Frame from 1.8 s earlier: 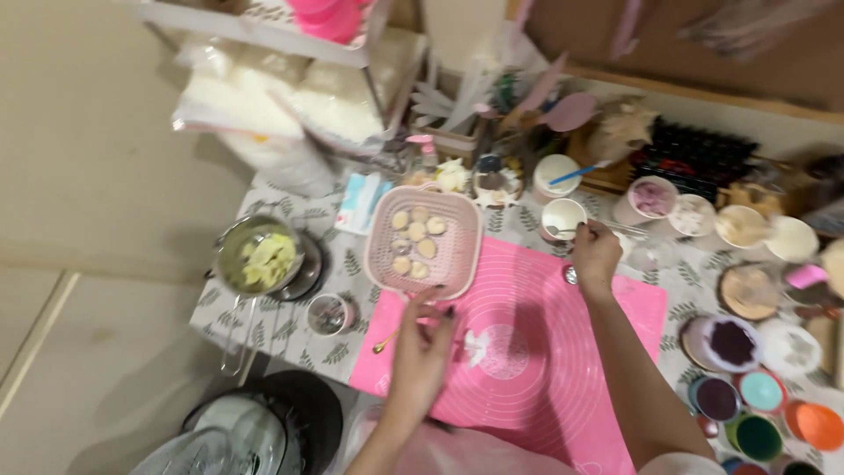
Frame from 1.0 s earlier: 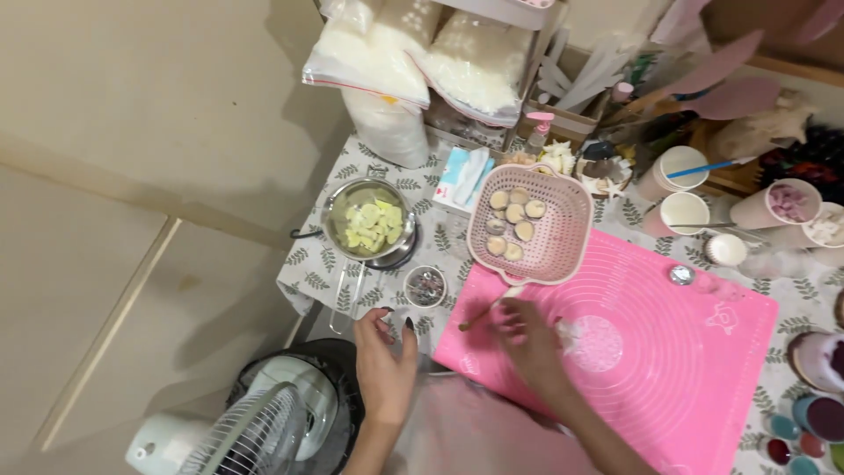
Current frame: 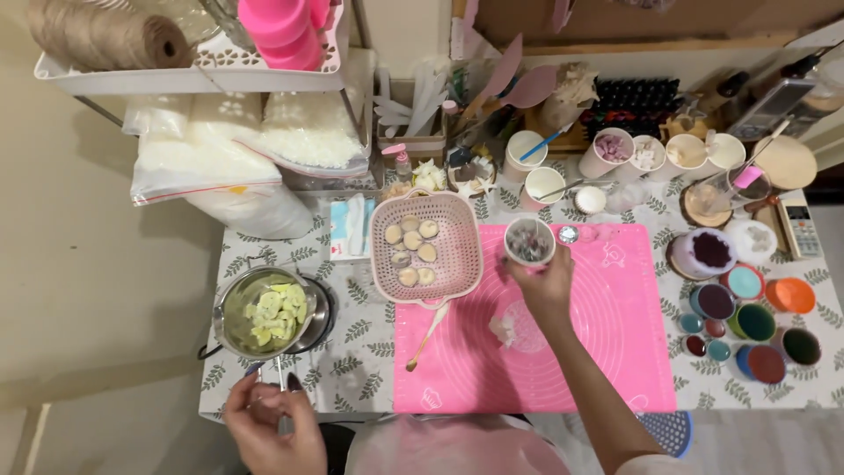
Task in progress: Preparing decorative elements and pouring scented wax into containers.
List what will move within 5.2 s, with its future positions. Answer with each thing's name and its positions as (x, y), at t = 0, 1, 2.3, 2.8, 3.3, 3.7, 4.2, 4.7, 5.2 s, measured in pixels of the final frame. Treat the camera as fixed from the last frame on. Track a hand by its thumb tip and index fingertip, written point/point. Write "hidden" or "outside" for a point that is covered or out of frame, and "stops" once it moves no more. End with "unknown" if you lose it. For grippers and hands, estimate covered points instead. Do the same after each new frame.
paper cup of metal wick tabs: (529, 243) (506, 196) stops
gold spoon with white handle: (427, 336) (427, 336) (438, 313) (490, 312) (546, 311) (559, 295) (579, 275) (566, 280) (565, 279)
crumpled white tissue: (502, 329) (502, 329) (502, 329) (502, 329) (502, 329) (514, 323) (568, 309) (571, 316) (550, 309)
steel melting pot with wax chunks: (262, 313) (274, 306) stops
left hand: (286, 392)/(251, 380) (300, 391)/(297, 387) (281, 395)/(276, 384) (275, 405)/(226, 366) (369, 354)/(360, 324) (513, 336)/(495, 321) (542, 321)/(545, 311) (522, 328)/(521, 318) (407, 306)/(372, 298)
right hand: (501, 267)/(530, 245) (353, 353)/(347, 347) (426, 335)/(419, 321) (456, 336)/(446, 323) (546, 342)/(549, 333) (547, 323)/(548, 321) (563, 305)/(554, 307) (557, 314)/(549, 310) (553, 306)/(548, 305)

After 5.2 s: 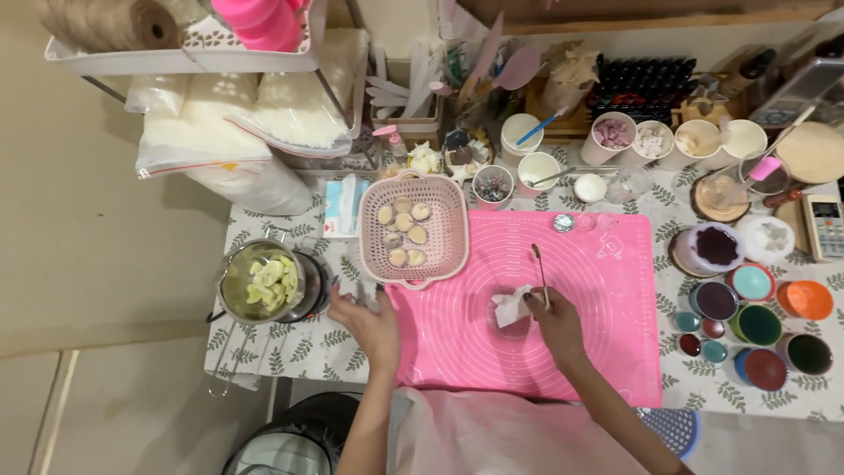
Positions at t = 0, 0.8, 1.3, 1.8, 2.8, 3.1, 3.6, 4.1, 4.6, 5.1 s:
gold spoon with white handle: (542, 274) (544, 298) (549, 292) (500, 248) (496, 263) (478, 276) (482, 268) (496, 263) (477, 248) (438, 241)
crumpled white tissue: (510, 306) (458, 321) stops
tealight candle in metal tin: (392, 239) hidden hidden (450, 275) (470, 274) (457, 275) (461, 281) (448, 278) (374, 269) (345, 265)
left hand: (382, 294)/(348, 285) (390, 240)/(382, 228) (395, 247)/(376, 227) (463, 287)/(425, 240) (460, 302)/(459, 256) (452, 305)/(449, 262) (450, 307)/(454, 271) (437, 291)/(447, 268) (358, 285)/(378, 268) (325, 273)/(351, 256)
right hand: (531, 300)/(528, 299) (536, 316)/(521, 316) (535, 315)/(526, 324) (489, 284)/(475, 269) (480, 277)/(475, 254) (476, 284)/(468, 261) (473, 285)/(465, 271) (477, 272)/(463, 259) (483, 276)/(490, 274) (455, 259)/(457, 244)

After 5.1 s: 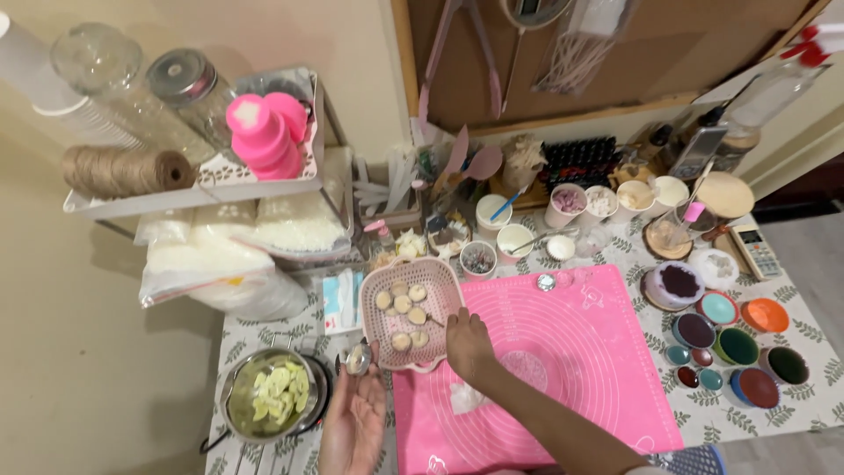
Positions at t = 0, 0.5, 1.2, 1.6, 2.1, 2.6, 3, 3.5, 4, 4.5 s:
tealight candle in metal tin: (357, 359) (355, 320) (367, 325) (379, 318) (379, 311) (463, 316) (469, 337) (467, 338) (460, 339) (453, 336)
left hand: (340, 370)/(362, 349) (339, 331)/(367, 313) (351, 335)/(363, 312) (365, 316)/(373, 303) (366, 314)/(378, 299) (440, 316)/(453, 312) (457, 346)/(457, 320) (460, 354)/(459, 322) (456, 359)/(454, 319) (452, 355)/(441, 316)
right hand: (457, 338)/(458, 324) (495, 177)/(498, 164) (519, 243)/(518, 224) (457, 211)/(479, 180) (451, 213)/(472, 178) (483, 315)/(475, 302) (478, 338)/(476, 325) (483, 339)/(478, 321) (480, 336)/(474, 321) (467, 330)/(462, 317)

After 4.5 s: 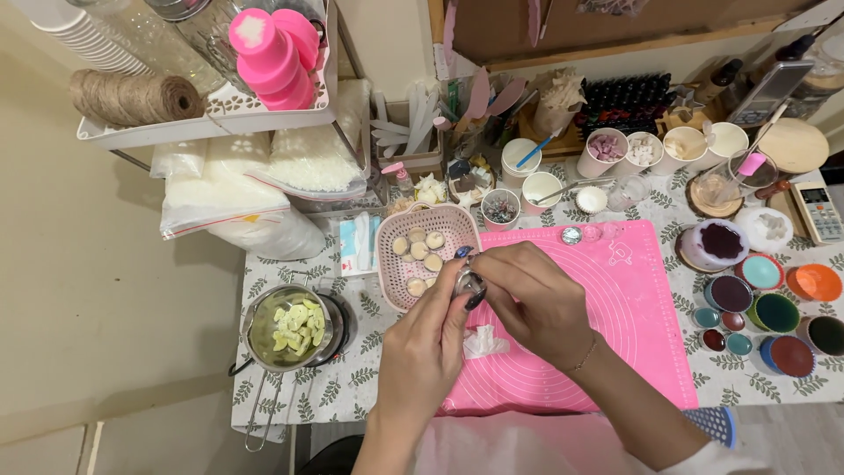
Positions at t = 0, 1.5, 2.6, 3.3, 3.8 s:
gold spoon with white handle: hidden (451, 272) (594, 300) (553, 283) (537, 281)
tealight candle in metal tin: (468, 281) (361, 298) (530, 302) (533, 286) (529, 286)
left hand: (466, 299)/(457, 259) (344, 309)/(356, 279) (525, 302)/(532, 288) (541, 299)/(525, 272) (540, 295)/(524, 278)
right hand: (483, 276)/(479, 262) (465, 283)/(471, 269) (608, 318)/(607, 312) (560, 287)/(568, 293) (547, 289)/(556, 283)

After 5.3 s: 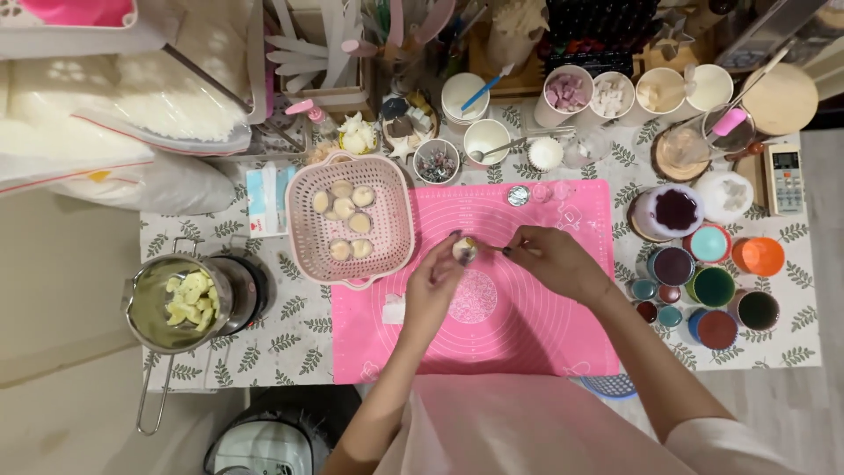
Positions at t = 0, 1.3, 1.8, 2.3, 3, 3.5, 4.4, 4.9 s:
gold spoon with white handle: (496, 248) (572, 269) (559, 263) (502, 274) (489, 278) (491, 267) (496, 259) (484, 262)
tealight candle in metal tin: (464, 248) (542, 257) (534, 249) (471, 262) (458, 269) (459, 260) stops
white paper cup for wax: (487, 142) (485, 224) (469, 271) stops
small silver spoon: (496, 149) (495, 226) (478, 269) stops
left hand: (468, 269)/(458, 237) (501, 240)/(458, 198) (483, 293)/(444, 245) (444, 255)/(470, 252) (440, 261)/(460, 286) (447, 252)/(468, 268) (453, 246)/(465, 258) (451, 246)/(463, 256)
right hand: (510, 253)/(515, 256) (588, 285)/(588, 296) (575, 278)/(577, 286) (525, 291)/(524, 292) (505, 289)/(495, 287) (507, 280)/(498, 272) (517, 274)/(513, 261) (506, 280)/(498, 262)

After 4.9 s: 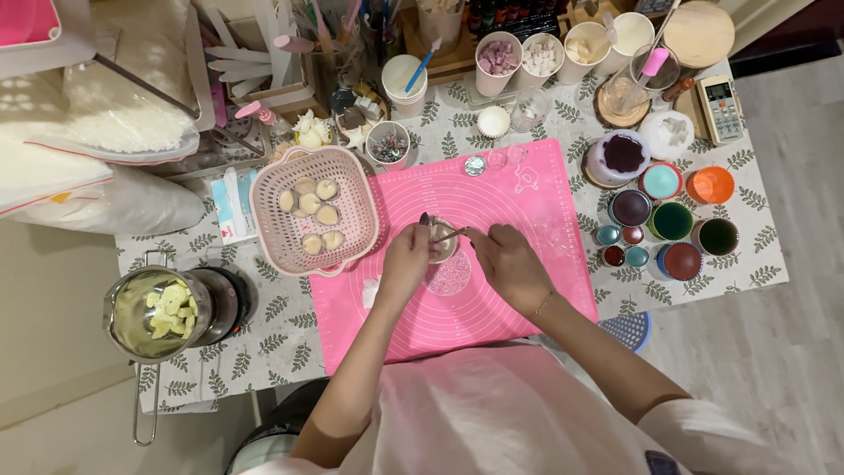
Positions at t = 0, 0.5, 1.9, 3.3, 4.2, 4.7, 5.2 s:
gold spoon with white handle: (454, 234) (457, 235) (480, 206) (554, 215) (458, 293) (454, 294) hidden
tealight candle in metal tin: (439, 235) (437, 233) (470, 232) (524, 233) stops
tealight candle in metal tin: (310, 203) (310, 203) (310, 203) (318, 209) (436, 289) stops
left hand: (422, 225)/(437, 234) (428, 230)/(431, 225) (455, 236)/(469, 246) (335, 213)/(310, 212) (445, 303)/(431, 279) stops
right hand: (477, 248)/(467, 232) (480, 252)/(469, 235) (484, 234)/(483, 228) (548, 236)/(553, 232) (472, 299)/(474, 298) (470, 305)/(472, 305) (449, 308)/(453, 311)

